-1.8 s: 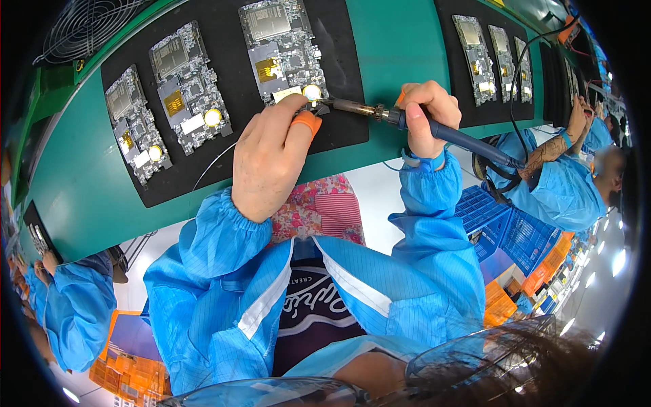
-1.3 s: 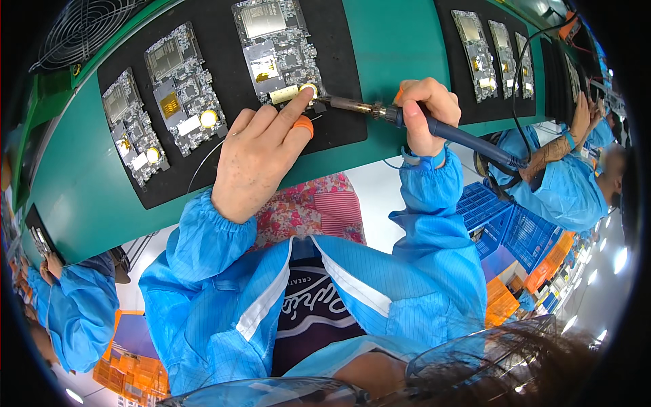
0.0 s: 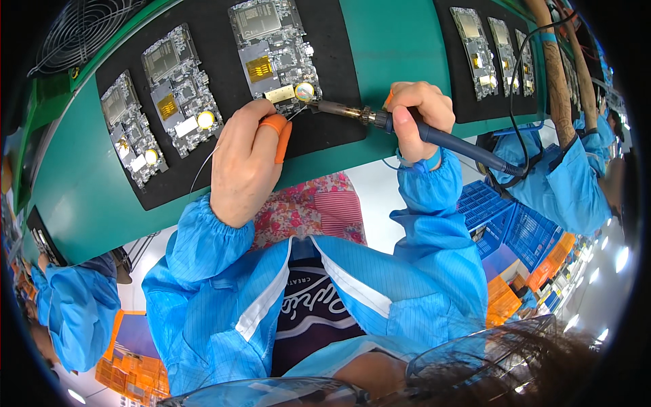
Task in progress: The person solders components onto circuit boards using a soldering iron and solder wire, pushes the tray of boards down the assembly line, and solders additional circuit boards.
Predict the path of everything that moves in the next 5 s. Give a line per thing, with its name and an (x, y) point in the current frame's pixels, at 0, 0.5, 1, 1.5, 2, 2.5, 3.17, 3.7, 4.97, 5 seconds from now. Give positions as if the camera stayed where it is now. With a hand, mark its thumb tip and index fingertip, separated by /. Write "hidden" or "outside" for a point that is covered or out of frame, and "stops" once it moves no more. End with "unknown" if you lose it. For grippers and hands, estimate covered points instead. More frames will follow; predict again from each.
soldering iron with blue handle: (407, 125) (407, 125) (424, 121) (415, 125) (433, 130) (485, 163) (569, 214) (593, 207) (533, 31) (534, 32)
black tray with three circuit boards: (226, 96) (226, 96) (226, 96) (226, 96) (225, 82) (223, 89) (314, 77) (486, 51) hidden hidden
left hand: (279, 129)/(275, 119) (289, 124)/(290, 111) (148, 164)/(135, 158) (124, 176)/(117, 164) (124, 173)/(123, 157) (156, 131)/(149, 101) (211, 145)/(208, 100) (436, 77)/(435, 34) (83, 253)/(76, 240) (77, 251)/(69, 242)
right hand: (391, 110)/(396, 111) (391, 108)/(396, 111) (427, 105)/(421, 106) (399, 104)/(402, 108) (425, 111)/(422, 114) (480, 136)/(472, 142) (582, 188)/(572, 179) (608, 207)/(600, 193) outside outside

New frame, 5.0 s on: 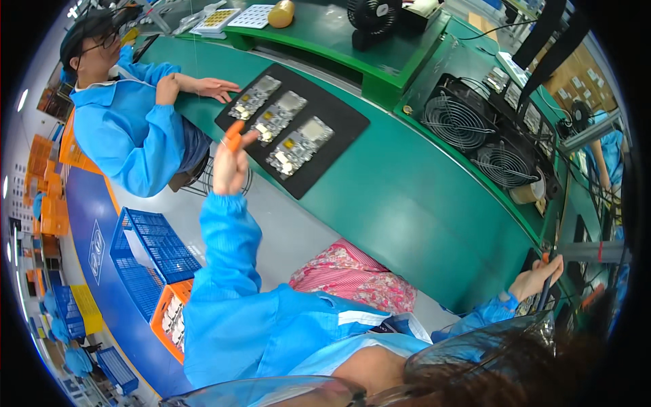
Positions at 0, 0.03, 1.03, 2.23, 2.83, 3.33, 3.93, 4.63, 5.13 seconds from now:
soldering iron with blue handle: (546, 280) (546, 280) (516, 280) (424, 250) (418, 248) (417, 249) (420, 247) (414, 247) (414, 247)
black tray with three circuit boards: (289, 124) (289, 124) (410, 202) (412, 211) stops
left hand: (242, 141)/(247, 130) (234, 131)/(237, 120) (326, 207)/(318, 186) (352, 212)/(356, 207) (353, 218)/(356, 211) (356, 219)/(360, 213) (346, 216)/(352, 207) (352, 220)/(358, 213) (357, 217)/(362, 211)
right hand: (561, 256)/(557, 253) (560, 259)/(556, 256) (529, 276)/(523, 269) (421, 237)/(423, 240) (412, 236)/(417, 238) (412, 237)/(416, 239) (417, 237)/(420, 238) (408, 236)/(413, 237) (410, 237)/(414, 238)

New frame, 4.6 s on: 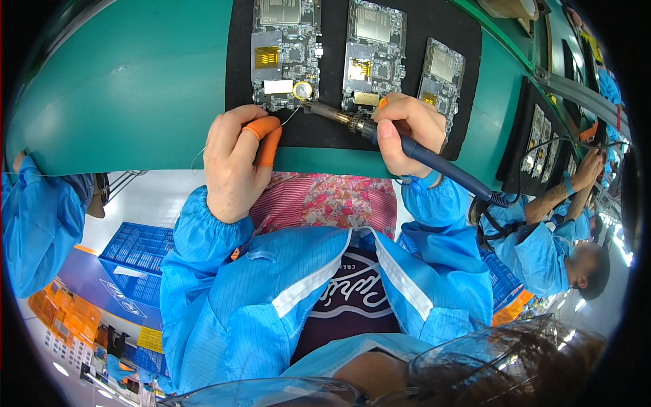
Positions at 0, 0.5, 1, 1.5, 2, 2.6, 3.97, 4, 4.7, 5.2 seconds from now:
soldering iron with blue handle: (394, 139) (395, 141) (469, 150) (458, 159) (455, 158) (463, 160) (467, 163) (472, 164) (484, 179) (479, 179)
thin solder wire: (285, 121) (291, 115) (339, 130) (353, 125) (361, 121) (345, 124) (339, 125) (342, 125) (404, 142) (405, 144)
left hand: (271, 131)/(272, 121) (275, 124)/(277, 115) (324, 135)/(319, 126) (340, 130)/(341, 125) (348, 126)/(351, 122) (329, 129)/(334, 117) (349, 136)/(346, 115) (348, 134)/(345, 113) (388, 146)/(395, 141) (388, 146)/(397, 142)
right hand: (376, 123)/(385, 123) (380, 126)/(389, 125) (477, 141)/(465, 135) (451, 141)/(450, 143) (446, 141)/(448, 143) (459, 142)/(457, 144) (465, 150)/(462, 148) (472, 152)/(468, 149) (486, 169)/(481, 165) (477, 166)/(475, 165)

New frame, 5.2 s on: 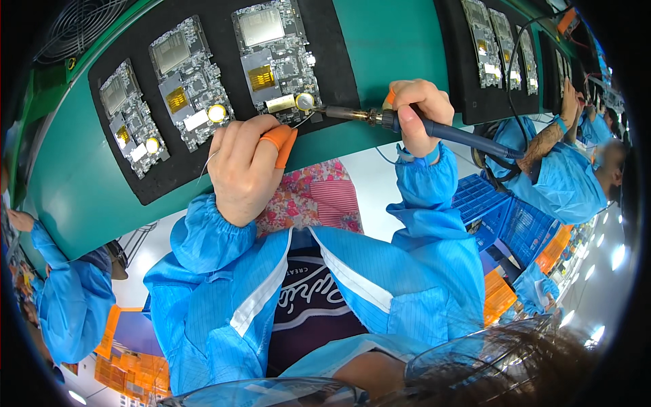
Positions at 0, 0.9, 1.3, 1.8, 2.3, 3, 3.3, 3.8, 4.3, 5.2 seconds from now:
soldering iron with blue handle: (411, 123) (413, 124) (402, 125) (402, 127) (427, 129) (495, 141) (560, 160) (604, 198) (589, 184) (554, 108)
thin solder wire: (297, 126) (284, 133) (285, 128) (212, 158) hidden hidden hidden hidden hidden hidden
black tray with three circuit boards: (219, 92) (219, 92) (219, 92) (219, 92) (219, 92) (233, 78) (289, 68) (547, 92) (583, 102) (583, 102)
left hand: (283, 137)/(280, 131) (270, 143)/(266, 132) (271, 139)/(269, 127) (284, 134)/(285, 121) (144, 170)/(126, 158) (132, 164)/(135, 136) (172, 160)/(171, 121) (430, 68)/(425, 34) (451, 67)/(437, 38) (405, 85)/(411, 67)
right hand: (398, 110)/(399, 108) (405, 108)/(402, 106) (387, 112)/(389, 110) (386, 114)/(389, 111) (423, 114)/(418, 113) (504, 125)/(492, 115) (576, 161)/(569, 148) (613, 204)/(611, 196) (601, 190)/(598, 180) (572, 108)/(562, 95)

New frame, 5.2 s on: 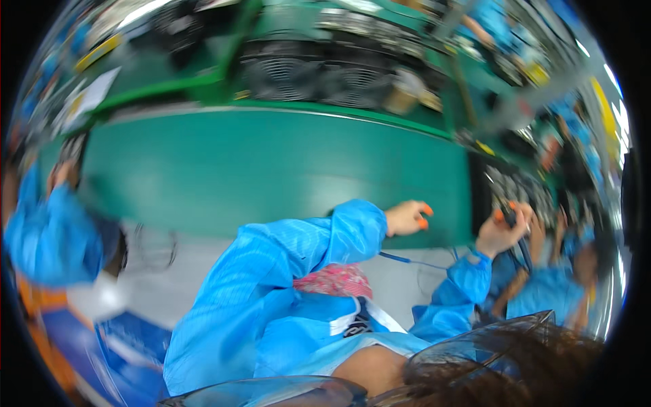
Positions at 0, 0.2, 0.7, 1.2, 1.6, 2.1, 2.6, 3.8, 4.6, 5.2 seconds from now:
soldering iron with blue handle: (511, 218) (473, 173) hidden hidden hidden hidden (454, 185) (438, 198) (438, 194) (442, 194)
left hand: (423, 224)/(428, 213) (352, 203)/(358, 193) (243, 194)/(238, 187) (246, 193)/(241, 189) (246, 192)/(241, 188) (242, 194)/(238, 189) (258, 203)/(257, 198) (341, 227)/(349, 220) (261, 154)/(269, 148) (277, 158)/(283, 152)
right hand: (522, 212)/(516, 208) (484, 170)/(478, 168) (447, 141)/(440, 139) (434, 136)/(428, 137) (443, 140)/(436, 143) (471, 171)/(462, 172) (461, 177)/(455, 177) (438, 182)/(432, 185) (441, 180)/(436, 183) (455, 185)/(447, 187)

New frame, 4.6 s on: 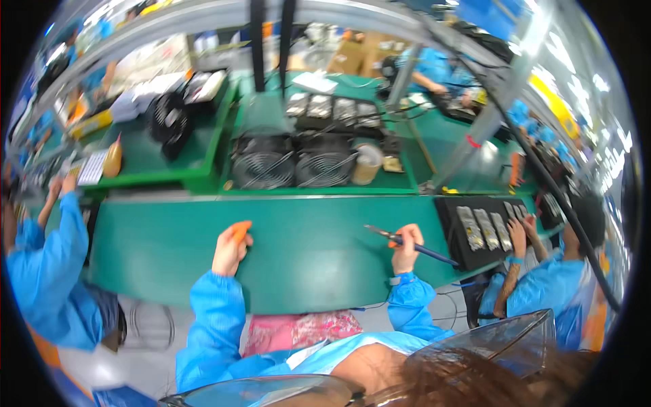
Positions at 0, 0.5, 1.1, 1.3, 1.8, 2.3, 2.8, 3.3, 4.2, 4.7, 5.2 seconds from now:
thin solder wire: hidden hidden hidden hidden (208, 224) hidden hidden hidden (158, 351) (176, 344) (202, 335)
left hand: (246, 235)/(253, 229) (260, 237)/(265, 232) (230, 236)/(238, 227) (230, 234)/(237, 225) (216, 229)/(227, 221) (312, 325)/(322, 321) (324, 347)/(334, 331) (332, 359)/(346, 339) (183, 398)/(164, 362) (268, 386)/(285, 352) (267, 359)/(274, 339)
right hand: (405, 229)/(401, 233) (418, 230)/(413, 234) (413, 232)/(408, 233) (413, 230)/(407, 232) (416, 229)/(409, 229) (418, 228)/(412, 229) (420, 226)/(413, 229) (417, 230)/(412, 231) (422, 229)/(416, 233) stops

